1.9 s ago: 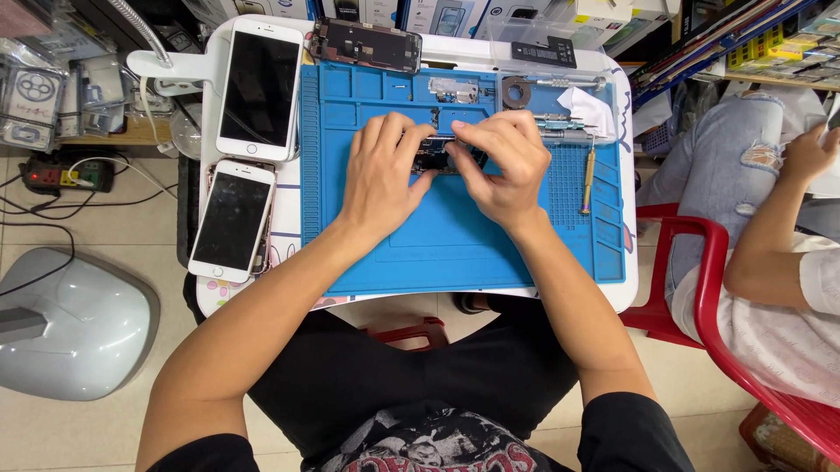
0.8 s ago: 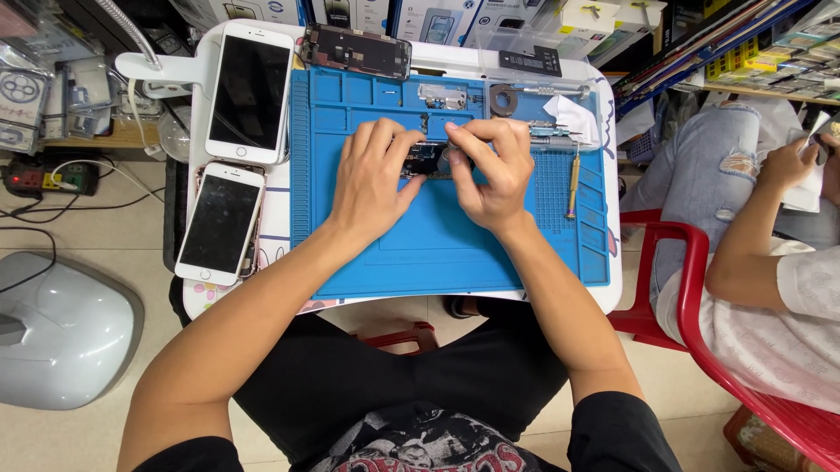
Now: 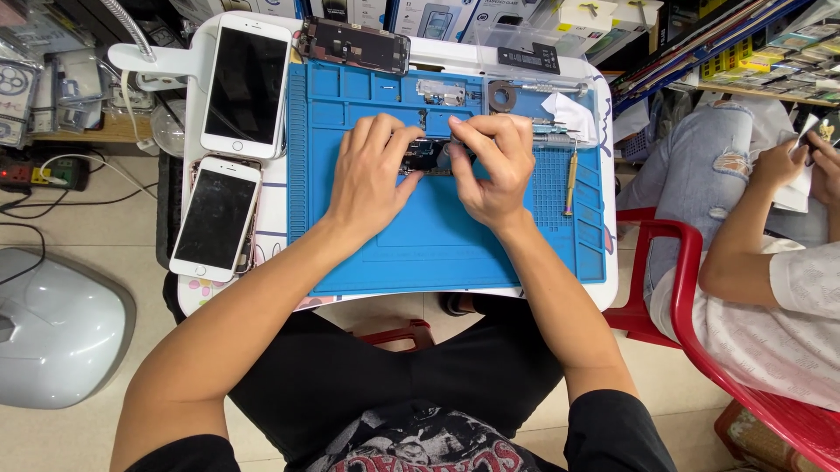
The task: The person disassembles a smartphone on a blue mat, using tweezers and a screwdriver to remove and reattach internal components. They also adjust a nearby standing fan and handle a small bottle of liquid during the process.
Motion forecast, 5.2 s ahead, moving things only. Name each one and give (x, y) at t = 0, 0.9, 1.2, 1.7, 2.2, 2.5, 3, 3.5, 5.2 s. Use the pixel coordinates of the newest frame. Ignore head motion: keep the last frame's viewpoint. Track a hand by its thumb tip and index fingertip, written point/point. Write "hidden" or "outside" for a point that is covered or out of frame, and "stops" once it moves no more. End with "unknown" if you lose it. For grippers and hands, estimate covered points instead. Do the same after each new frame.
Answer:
opened black smartphone chassis: (432, 155) (432, 155) (435, 156) (431, 157) (432, 156) (432, 156) (431, 157) (396, 158) (483, 126)
silver precision screwdriver: (455, 138) (456, 136) (467, 135) (456, 142) (487, 135) (492, 136) (497, 128) (454, 158) (538, 132)
gray standing fan: (37, 328) (37, 328) (37, 328) (37, 328) (37, 328) (37, 328) (37, 328) (37, 328) outside
left hand: (414, 173)/(419, 138) (414, 174)/(420, 138) (414, 174)/(420, 138) (415, 175)/(421, 138) (422, 182)/(418, 136) (421, 179)/(417, 136) (429, 168)/(418, 137) (350, 179)/(324, 141) outside
right hand: (453, 141)/(448, 120) (455, 138)/(454, 119) (467, 135)/(469, 113) (452, 140)/(452, 121) (478, 133)/(482, 113) (482, 131)/(486, 111) (483, 132)/(487, 106) (428, 146)/(428, 140) (512, 129)/(518, 118)

